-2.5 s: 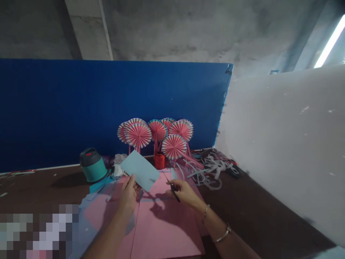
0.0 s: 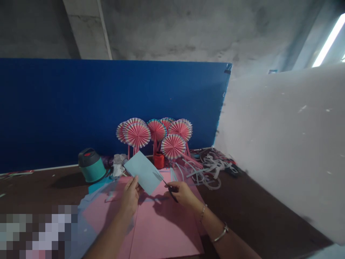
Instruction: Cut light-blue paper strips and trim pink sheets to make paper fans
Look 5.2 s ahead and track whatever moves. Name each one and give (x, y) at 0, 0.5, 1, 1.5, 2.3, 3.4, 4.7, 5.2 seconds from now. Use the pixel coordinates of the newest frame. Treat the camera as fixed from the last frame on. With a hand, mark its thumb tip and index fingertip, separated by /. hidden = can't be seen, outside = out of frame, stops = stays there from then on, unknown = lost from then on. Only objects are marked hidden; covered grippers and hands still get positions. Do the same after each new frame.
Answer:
light-blue paper sheet: (143, 173) (143, 173) (146, 174) (150, 176) (150, 176) (156, 181) (156, 182) (160, 186)
left hand: (140, 175)/(142, 177) (142, 176)/(142, 176) (146, 178)/(145, 176) (149, 180)/(148, 177) (149, 180)/(150, 177) (154, 184)/(155, 182) (155, 184)/(156, 181) (158, 188)/(159, 184)

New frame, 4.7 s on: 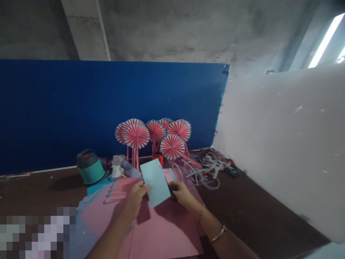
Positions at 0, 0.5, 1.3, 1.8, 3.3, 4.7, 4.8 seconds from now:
light-blue paper sheet: (155, 183) (159, 187) (159, 187) (161, 189) (161, 190) (113, 191) (114, 193)
black-handled scissors: (170, 186) (171, 184) (171, 184) (172, 183) (173, 183) (190, 180) (194, 180)
left hand: (153, 185)/(155, 181) (156, 188)/(158, 185) (157, 188)/(158, 185) (158, 190)/(160, 187) (159, 190)/(160, 186) (106, 191)/(103, 181) (112, 193)/(111, 180)
right hand: (166, 193)/(165, 192) (167, 190)/(164, 189) (166, 190)/(164, 188) (166, 189)/(165, 188) (166, 189)/(166, 188) (189, 182)/(191, 182) (196, 184)/(195, 183)

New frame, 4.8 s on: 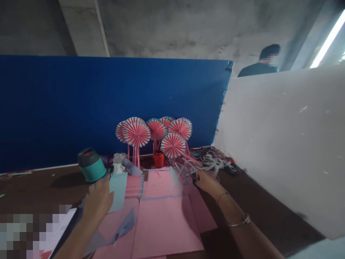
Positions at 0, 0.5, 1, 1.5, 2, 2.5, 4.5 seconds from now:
black-handled scissors: (195, 179) (197, 189) stops
light-blue paper strip: hidden hidden (172, 171) (161, 187) (157, 191) (155, 200) (158, 198)
left hand: (114, 191)/(113, 179) (172, 244)/(178, 220) (174, 233)/(178, 218) (152, 190)/(150, 184) (144, 192)/(145, 197) (139, 202)/(142, 205) (149, 209)/(158, 201)
right hand: (196, 183)/(196, 181) (197, 180)/(194, 179) (180, 183)/(177, 182) (170, 187)/(168, 187) (169, 189)/(165, 191) (163, 192)/(166, 194) (169, 195)/(166, 195)

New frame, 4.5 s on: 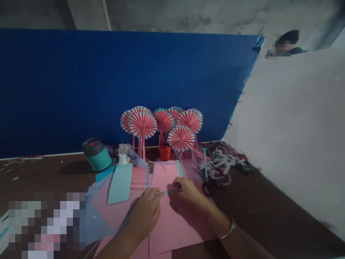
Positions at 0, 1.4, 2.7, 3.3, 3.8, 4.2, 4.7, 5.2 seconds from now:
light-blue paper strip: hidden hidden (198, 169) (181, 178) (174, 182) (182, 184) (184, 189) (183, 189)
left hand: (155, 203)/(164, 196) (162, 207)/(168, 200) (151, 205)/(160, 203) (168, 180)/(167, 181) (173, 180)/(173, 183) (174, 201)/(180, 199) (175, 202)/(182, 197) (175, 204)/(181, 197)
right hand: (175, 190)/(172, 190) (183, 189)/(177, 187) (196, 174)/(194, 174) (181, 181)/(181, 183) (177, 182)/(175, 182) (189, 174)/(191, 179) (190, 186)/(196, 189) (190, 186)/(194, 190)

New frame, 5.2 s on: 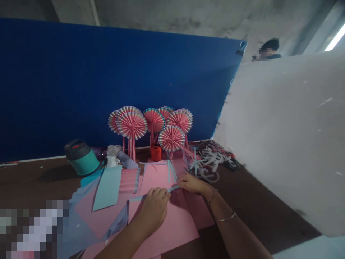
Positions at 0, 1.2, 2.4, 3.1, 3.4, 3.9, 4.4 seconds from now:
pink sheet with blue trim: (163, 222) (163, 222) (163, 222) (163, 222) (164, 218) (166, 213) (166, 212)
light-blue paper strip: (174, 189) (173, 188) (175, 187) (175, 186) (168, 187) (168, 183) (168, 183)
left hand: (165, 204)/(171, 197) (166, 204)/(171, 198) (167, 204)/(172, 192) (165, 205)/(173, 192) (160, 192)/(163, 181) (156, 188)/(158, 191) (156, 187)/(158, 192)
right hand: (180, 185)/(184, 189) (179, 186)/(185, 188) (177, 187)/(184, 193) (177, 188)/(183, 190) (175, 185)/(176, 187) (179, 179)/(178, 182) (179, 177)/(180, 182)

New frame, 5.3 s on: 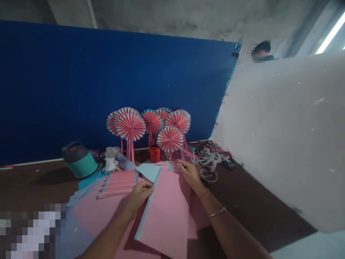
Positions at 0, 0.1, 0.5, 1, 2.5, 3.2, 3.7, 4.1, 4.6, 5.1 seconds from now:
pink sheet with blue trim: (166, 209) (167, 208) (165, 184) (166, 216) stops
light-blue paper strip: (147, 206) (148, 206) (153, 197) (171, 239) stops
light-blue paper strip: (157, 179) (155, 178) (140, 175) (193, 234) stops
light-blue paper strip: hidden hidden hidden hidden (188, 161) (164, 179) (163, 177) (156, 179) stops
left hand: (155, 189)/(152, 190) (154, 189)/(151, 189) (147, 181)/(149, 179) (146, 188)/(147, 178) (158, 198)/(164, 193) (156, 187)/(157, 181) (138, 176)/(139, 181) (146, 182)/(149, 169) (153, 188)/(159, 176) (152, 187)/(158, 177)
right hand: (179, 164)/(177, 160) (180, 163)/(179, 156) (179, 177)/(174, 174) (183, 177)/(178, 177) (192, 161)/(192, 156) (170, 174)/(168, 176) (169, 173)/(166, 172) (167, 177)/(164, 163) (166, 184)/(159, 167) (165, 185)/(159, 167)

